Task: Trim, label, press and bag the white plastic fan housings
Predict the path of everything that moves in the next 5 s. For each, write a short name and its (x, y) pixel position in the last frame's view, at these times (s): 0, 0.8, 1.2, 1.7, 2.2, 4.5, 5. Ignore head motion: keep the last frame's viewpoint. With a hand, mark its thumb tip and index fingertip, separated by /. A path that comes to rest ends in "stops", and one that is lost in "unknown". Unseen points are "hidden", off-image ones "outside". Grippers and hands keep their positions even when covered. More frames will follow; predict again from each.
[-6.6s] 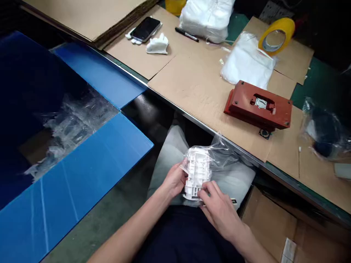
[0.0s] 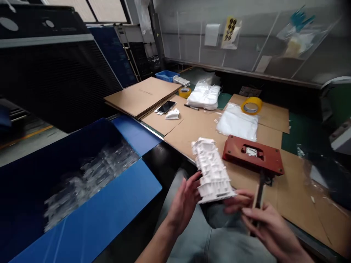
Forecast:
white plastic fan housing: (212, 171) (204, 228) (206, 229) (204, 228) (207, 220) hidden hidden
utility knife: hidden (237, 218) (238, 217) (239, 216) (242, 215) (220, 234) (228, 235)
left hand: (188, 177)/(204, 175) (189, 202)/(214, 208) unknown

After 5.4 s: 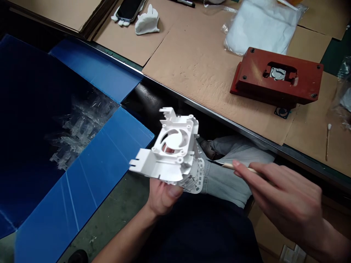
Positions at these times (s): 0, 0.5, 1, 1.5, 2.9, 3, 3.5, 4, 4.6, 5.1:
white plastic fan housing: hidden (185, 153) (203, 164) (209, 172) (186, 153) (182, 148) (177, 141) (171, 143) stops
utility knife: (239, 168) (239, 163) (236, 165) (227, 170) (238, 153) (236, 156) (229, 167) (225, 167) (225, 166) (223, 165)
right hand: (249, 176)/(235, 165) (244, 162)/(236, 163) (233, 179)/(211, 179) (226, 230)/(205, 205) (234, 155)/(234, 146) (232, 159)/(232, 149) (215, 171)/(219, 151) (213, 170)/(218, 153) (215, 169)/(218, 154) (206, 176)/(218, 154)

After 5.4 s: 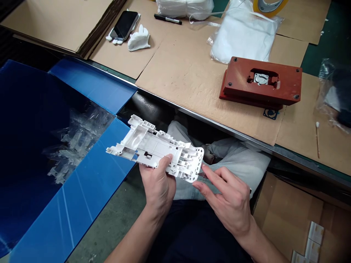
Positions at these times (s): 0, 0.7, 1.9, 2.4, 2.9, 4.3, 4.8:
white plastic fan housing: (158, 149) (160, 149) (192, 210) (195, 209) (199, 198) hidden (207, 172)
utility knife: (207, 175) (235, 178) (243, 151) (247, 158) (221, 162) hidden hidden
left hand: (170, 151)/(149, 138) (164, 150)/(154, 133) (175, 160)/(213, 179) (180, 162)/(211, 183) (188, 164)/(208, 168) unknown
right hand: (197, 184)/(201, 168) (213, 178)/(214, 165) (217, 182)/(210, 161) (219, 180)/(216, 167) (207, 164)/(205, 167) unknown

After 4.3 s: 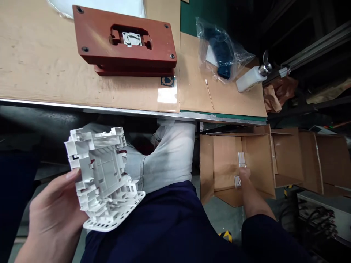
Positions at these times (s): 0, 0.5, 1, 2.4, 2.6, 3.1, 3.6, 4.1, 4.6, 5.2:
white plastic fan housing: hidden (113, 181) (113, 185) (110, 187) (110, 195) (115, 199) (121, 197) (116, 197) (114, 196) (87, 204)
utility knife: hidden hidden (228, 183) (136, 166) (132, 175) (139, 188) (141, 186) (136, 186) (134, 184) (176, 124)
metal plate with yellow strips: (237, 181) (236, 179) (221, 165) (84, 186) (84, 193) (97, 198) (103, 199) (98, 199) (95, 199) (60, 192)

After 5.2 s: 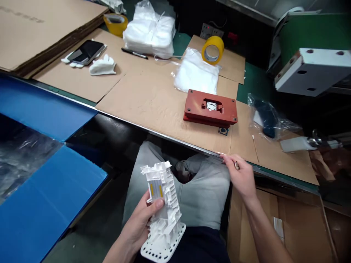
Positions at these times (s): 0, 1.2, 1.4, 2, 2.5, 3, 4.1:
white plastic fan housing: (163, 208) (175, 201) (174, 204) (167, 192) (167, 191) (165, 185) (168, 195)
utility knife: (236, 165) (216, 182) (205, 195) (189, 225) (196, 201) (204, 209) (198, 207)
metal plate with yellow strips: (156, 191) (171, 190) (173, 195) (169, 183) (167, 182) hidden hidden
dark square fan label: (223, 131) (197, 174) (194, 185) (166, 206) (170, 206) (176, 200) (170, 195)
left hand: (167, 197)/(163, 183) (179, 204)/(173, 178) (181, 209)/(176, 180) (177, 189)/(168, 175) (176, 192)/(166, 175) (170, 192)/(166, 188) (170, 195)/(166, 191)
right hand: (225, 157)/(219, 156) (202, 175)/(200, 172) (187, 189)/(187, 185) (179, 215)/(165, 205) (179, 200)/(179, 205) (189, 198)/(189, 210) (182, 196)/(185, 209)

